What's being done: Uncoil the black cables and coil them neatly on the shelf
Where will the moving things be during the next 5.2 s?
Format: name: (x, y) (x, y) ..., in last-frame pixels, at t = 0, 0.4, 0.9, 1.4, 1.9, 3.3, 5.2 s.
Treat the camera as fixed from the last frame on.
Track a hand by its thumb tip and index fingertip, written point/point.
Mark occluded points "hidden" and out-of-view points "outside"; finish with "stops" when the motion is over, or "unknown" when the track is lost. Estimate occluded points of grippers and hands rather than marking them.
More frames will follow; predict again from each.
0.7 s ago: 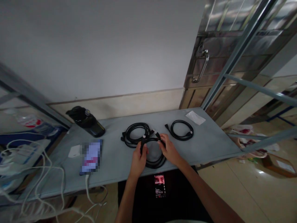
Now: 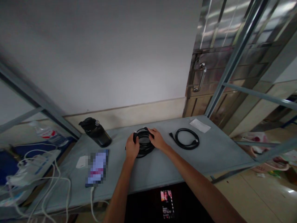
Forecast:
black cable: (187, 139) (187, 139) (187, 139) (187, 139) (187, 139) (190, 139) (168, 169)
left hand: (137, 136)/(137, 133) (141, 138)/(140, 136) (141, 138)/(139, 136) (137, 138)/(134, 134) (134, 142)/(135, 136) (146, 148)/(144, 149) (99, 192)/(99, 197)
right hand: (150, 135)/(145, 128) (152, 132)/(148, 128) (153, 129)/(151, 129) (147, 137)/(147, 129) (149, 135)/(148, 130) (183, 145)/(186, 147) (240, 165)/(234, 170)

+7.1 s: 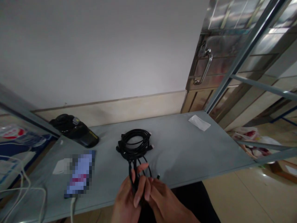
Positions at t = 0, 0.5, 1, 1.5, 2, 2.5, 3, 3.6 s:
black cable: (140, 177) (135, 133) (135, 139) (137, 142) (139, 143) (171, 135) (176, 133) (176, 133)
bundle of coiled black cables: (135, 147) (135, 147) (135, 147) (135, 147) (139, 147) (171, 139) (177, 138) (177, 138)
right hand: (145, 200)/(134, 195) (130, 159)/(135, 155) (129, 162)/(133, 147) (130, 162)/(137, 151) (134, 165)/(138, 153) (169, 151)/(172, 143) (204, 121)/(199, 131) (199, 122)/(198, 133)

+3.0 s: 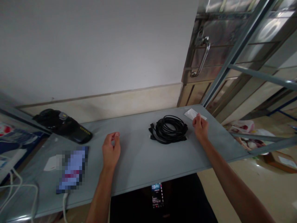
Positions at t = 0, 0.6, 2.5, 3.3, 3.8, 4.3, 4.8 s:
black cable: (171, 128) (171, 128) (171, 128) (169, 127) (171, 126) (184, 119) (202, 104)
left hand: (118, 135)/(119, 134) (120, 135)/(121, 135) (122, 135)/(123, 135) (122, 135)/(123, 135) stops

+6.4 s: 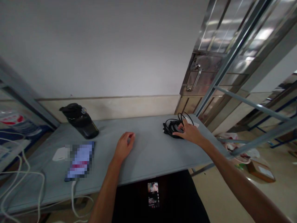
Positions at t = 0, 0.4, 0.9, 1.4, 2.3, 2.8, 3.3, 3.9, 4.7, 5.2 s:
black cable: (181, 123) (181, 123) (220, 83) (213, 85) (267, 85) (280, 87) (296, 89) (167, 143) (158, 177) (168, 165)
left hand: (135, 135)/(135, 136) (135, 135)/(135, 136) (135, 135)/(135, 135) (137, 133)/(137, 133) (195, 124)/(193, 130) (170, 117)/(170, 122) (192, 149)/(191, 133) (138, 171)/(144, 178) unknown
right hand: (175, 131)/(181, 127) (179, 124)/(184, 126) (223, 80)/(228, 89) (218, 84)/(224, 93) (280, 94)/(278, 107) unknown

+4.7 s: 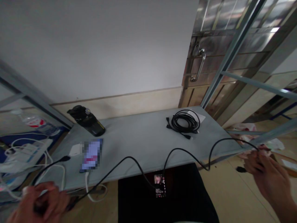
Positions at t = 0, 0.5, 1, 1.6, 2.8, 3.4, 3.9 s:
black cable: (160, 170) (164, 160) (143, 171) (140, 151) (142, 147) (136, 144) (134, 144)
right hand: (256, 151)/(254, 160) (220, 149)/(209, 150) (148, 179)/(140, 171) (152, 180)/(143, 177) unknown

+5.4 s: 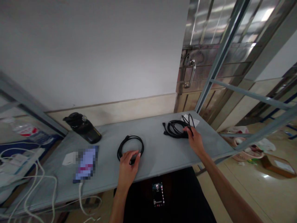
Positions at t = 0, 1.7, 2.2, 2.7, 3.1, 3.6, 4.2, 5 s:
black cable: (185, 126) (154, 176) (163, 159) (168, 166) (149, 164) (128, 191) (132, 145) (138, 141)
left hand: (140, 155)/(139, 153) (142, 173)/(146, 173) (82, 172)/(84, 176) (66, 174)/(78, 160) (114, 163)/(120, 152) (111, 185)/(114, 186) (126, 135)/(125, 135) (133, 147)/(133, 143)
right hand: (188, 128)/(185, 129) (160, 178)/(153, 181) (235, 150)/(228, 153) (265, 147)/(256, 152) (171, 160)/(164, 159) outside/(121, 217) (121, 163)/(126, 157) (165, 200)/(159, 197)

